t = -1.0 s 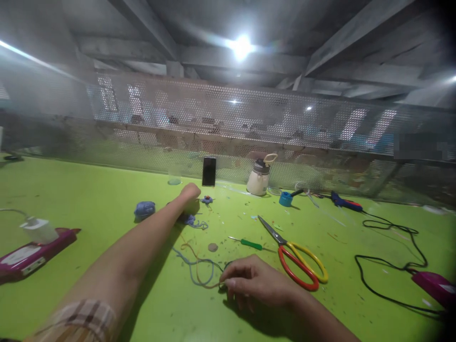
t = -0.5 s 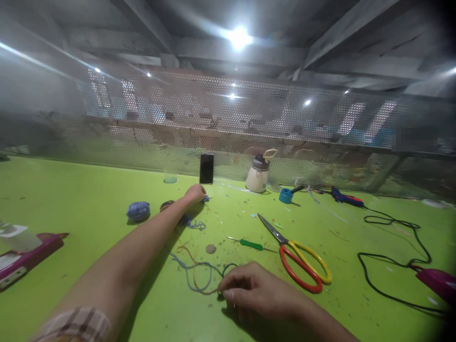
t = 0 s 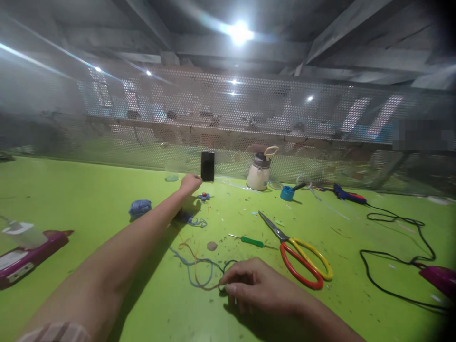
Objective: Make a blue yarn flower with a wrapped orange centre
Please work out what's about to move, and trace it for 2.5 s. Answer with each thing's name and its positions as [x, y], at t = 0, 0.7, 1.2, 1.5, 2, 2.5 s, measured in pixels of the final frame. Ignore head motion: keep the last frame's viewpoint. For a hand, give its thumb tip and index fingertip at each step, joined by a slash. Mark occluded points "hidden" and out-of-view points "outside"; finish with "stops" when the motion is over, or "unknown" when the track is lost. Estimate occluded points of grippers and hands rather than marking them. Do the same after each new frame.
blue yarn flower piece with loose tail: [188, 219] [188, 219] [191, 222] [194, 215] [200, 204] [196, 209]
left hand: [206, 177]/[203, 175] [190, 193]/[188, 190] [198, 207]/[198, 200] unknown
right hand: [227, 293]/[219, 294] [240, 244]/[241, 251] [239, 244]/[238, 250] [239, 244]/[239, 252] [240, 248]/[237, 257] [242, 238]/[251, 256]

